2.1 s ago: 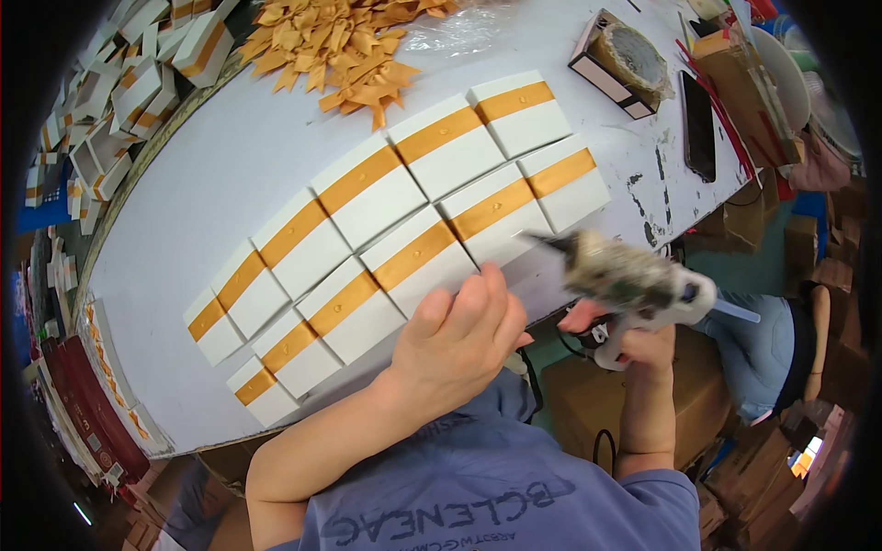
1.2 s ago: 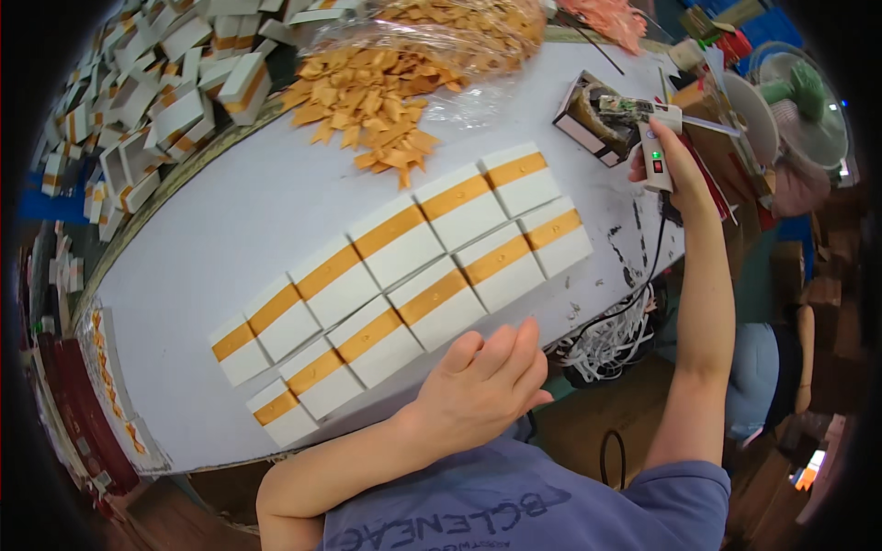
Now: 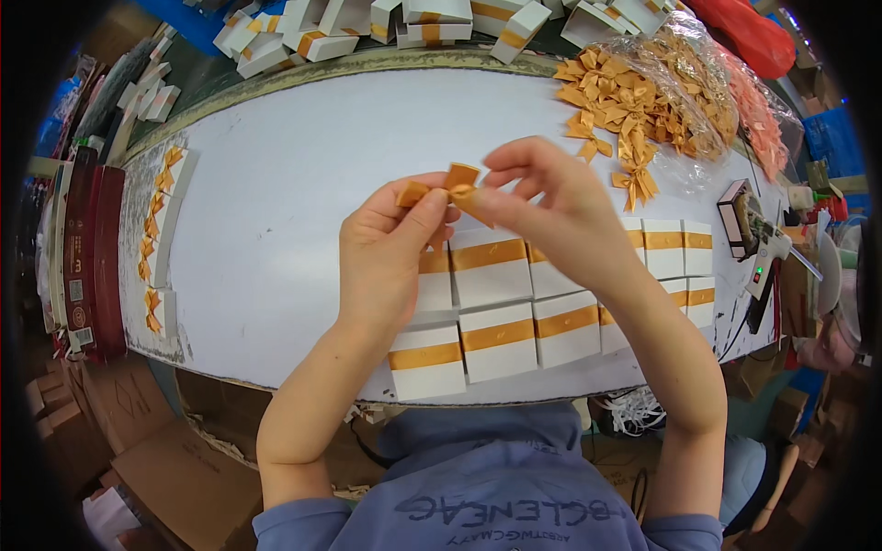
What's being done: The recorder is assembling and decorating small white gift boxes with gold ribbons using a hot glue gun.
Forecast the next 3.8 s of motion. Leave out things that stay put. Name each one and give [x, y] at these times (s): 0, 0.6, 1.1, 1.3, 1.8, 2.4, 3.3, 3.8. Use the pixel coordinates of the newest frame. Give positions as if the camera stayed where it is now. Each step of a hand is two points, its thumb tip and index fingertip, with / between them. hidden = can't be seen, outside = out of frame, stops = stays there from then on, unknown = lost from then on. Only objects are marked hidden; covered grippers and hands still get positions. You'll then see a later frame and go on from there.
gold ribbon bow: [448, 194] [410, 268] [414, 266] [412, 266] [379, 257] stops
gold ribbon bow: [587, 135] [587, 135] [587, 135] [586, 132] [529, 166] [491, 250] [497, 248] hidden
gold ribbon bow: [634, 180] [634, 180] [634, 180] [634, 180] [634, 180] [634, 180] [627, 179] [605, 161]
left hand: [433, 191]/[436, 170] [385, 275]/[391, 255] [376, 287]/[399, 253] [370, 288]/[409, 255] [515, 158]/[496, 152] [464, 266]/[475, 241] [447, 273]/[484, 243] [595, 168]/[571, 159]
right hand: [482, 189]/[490, 185] [427, 256]/[445, 257] [472, 209]/[487, 204] [592, 141]/[597, 137] [546, 175]/[554, 152] [505, 236]/[517, 242] [643, 175]/[652, 177] [612, 187]/[611, 192]

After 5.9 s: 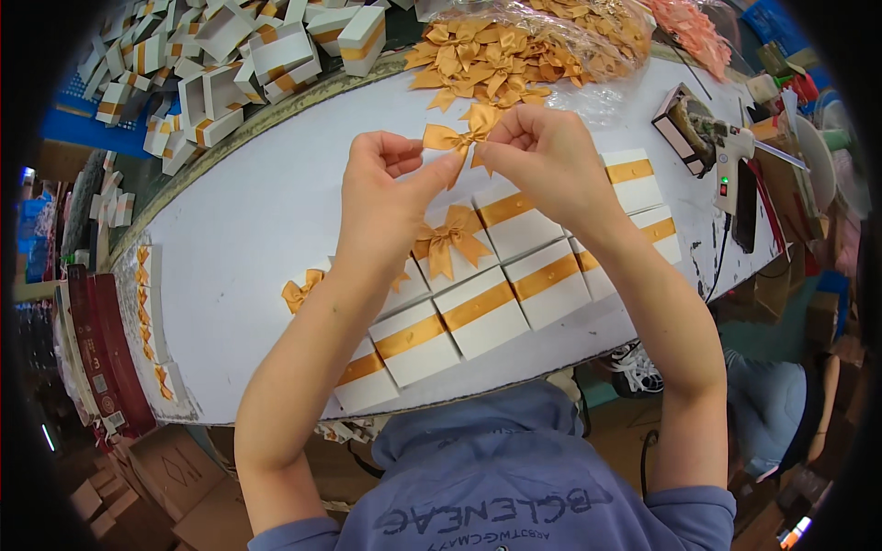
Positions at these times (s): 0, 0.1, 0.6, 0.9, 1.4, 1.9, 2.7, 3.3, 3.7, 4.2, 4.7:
gold ribbon bow: [464, 136] [459, 145] [490, 182] [518, 195] [524, 201] stops
gold ribbon bow: hidden hidden [496, 108] [496, 108] [496, 108] [491, 107] [498, 110] [592, 183] [602, 176] [583, 188] [583, 188]
gold ribbon bow: hidden hidden hidden hidden hidden hidden hidden [493, 123] [493, 123] [487, 110] [568, 130]
left hand: [455, 158]/[417, 144] [459, 158]/[422, 139] [471, 188]/[468, 165] [491, 201]/[500, 176] [496, 231]/[508, 200] [493, 233]/[521, 201] [473, 111]/[456, 111] [560, 201]/[568, 176] [548, 212]/[570, 187] [512, 149]/[508, 134] [557, 125]/[530, 120]
right hand: [486, 154]/[498, 159] [482, 165]/[489, 166] [507, 165]/[502, 176] [532, 178]/[534, 187] [532, 191]/[543, 189] [501, 111]/[508, 103] [516, 116]/[528, 100] [589, 178]/[601, 181] [592, 167]/[601, 161] [500, 135]/[509, 122] [576, 130]/[564, 140]

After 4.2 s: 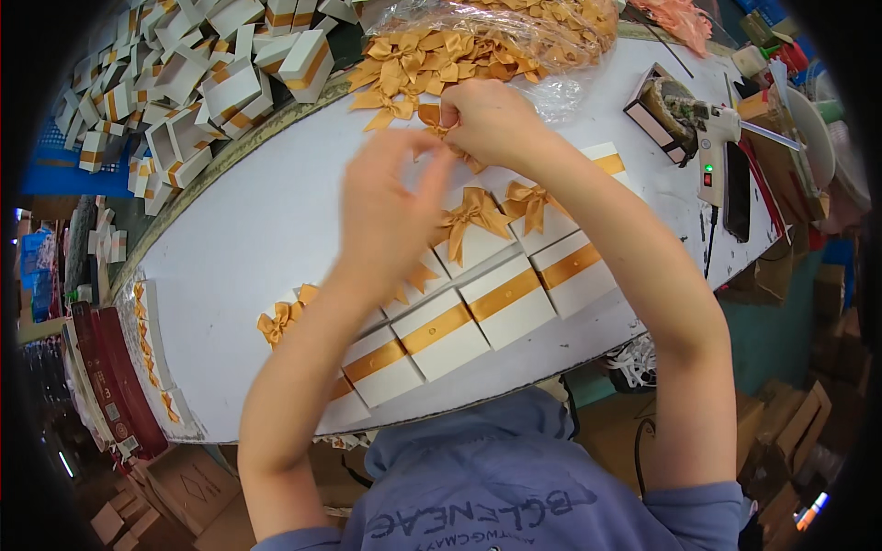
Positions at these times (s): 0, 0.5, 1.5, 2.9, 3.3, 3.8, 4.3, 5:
gold ribbon bow: [434, 121] [502, 140] [585, 152] [590, 166] [605, 167] stops
gold ribbon bow: [464, 145] [464, 145] [464, 145] [464, 145] [464, 145] [429, 164] [300, 286] [305, 408]
left hand: [452, 165]/[445, 149] [492, 135]/[460, 134] [564, 183]/[577, 135] [565, 191]/[579, 164] [568, 193]/[593, 166] [438, 198]/[428, 143] [306, 280]/[288, 273] [329, 407]/[314, 387]
right hand: [453, 144]/[462, 129] [510, 139]/[505, 149] [587, 161]/[586, 145] [596, 160]/[607, 162] [608, 140]/[621, 139] [460, 155]/[465, 150] [322, 269]/[333, 257] [342, 381]/[354, 375]

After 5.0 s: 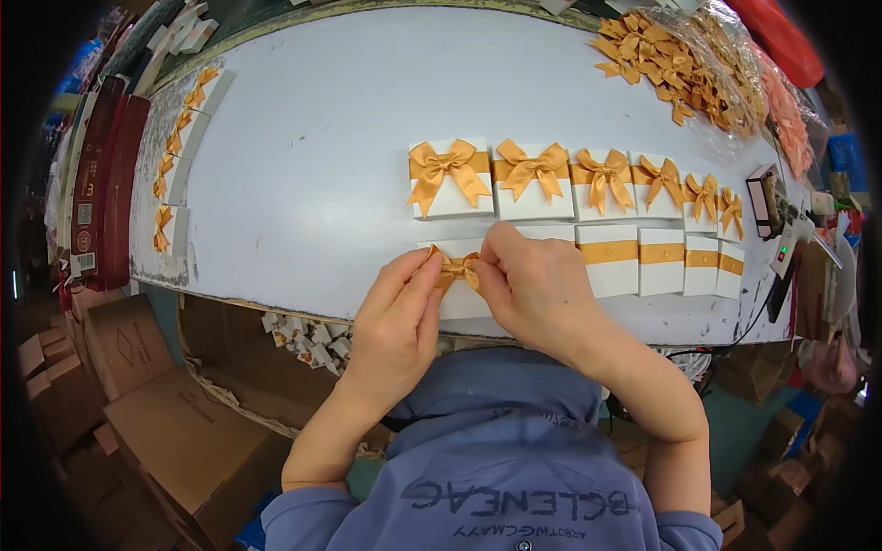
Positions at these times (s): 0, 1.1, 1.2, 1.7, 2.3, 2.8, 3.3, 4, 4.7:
gold ribbon bow: [456, 267] [429, 264] stops
gold ribbon bow: hidden [619, 85] [605, 97] [611, 164] [561, 250] [538, 251] [542, 254] [577, 269] [577, 269]
gold ribbon bow: hidden hidden hidden [626, 63] [626, 63] [626, 63] [626, 63] [615, 159] [614, 252]
left hand: [433, 290]/[438, 256] [527, 215]/[519, 154] [577, 154]/[553, 125] [586, 176]/[560, 143] [519, 256]/[533, 253] [512, 268]/[525, 245] [503, 286]/[532, 248] [606, 152]/[596, 149] [574, 276]/[595, 243]
right hand: [481, 263]/[498, 262] [616, 106]/[625, 115] [596, 125]/[601, 135] [604, 163]/[596, 191] [569, 233]/[574, 241] [548, 249]/[567, 257] [624, 85]/[631, 80] [643, 172]/[643, 149] [616, 241]/[628, 244]

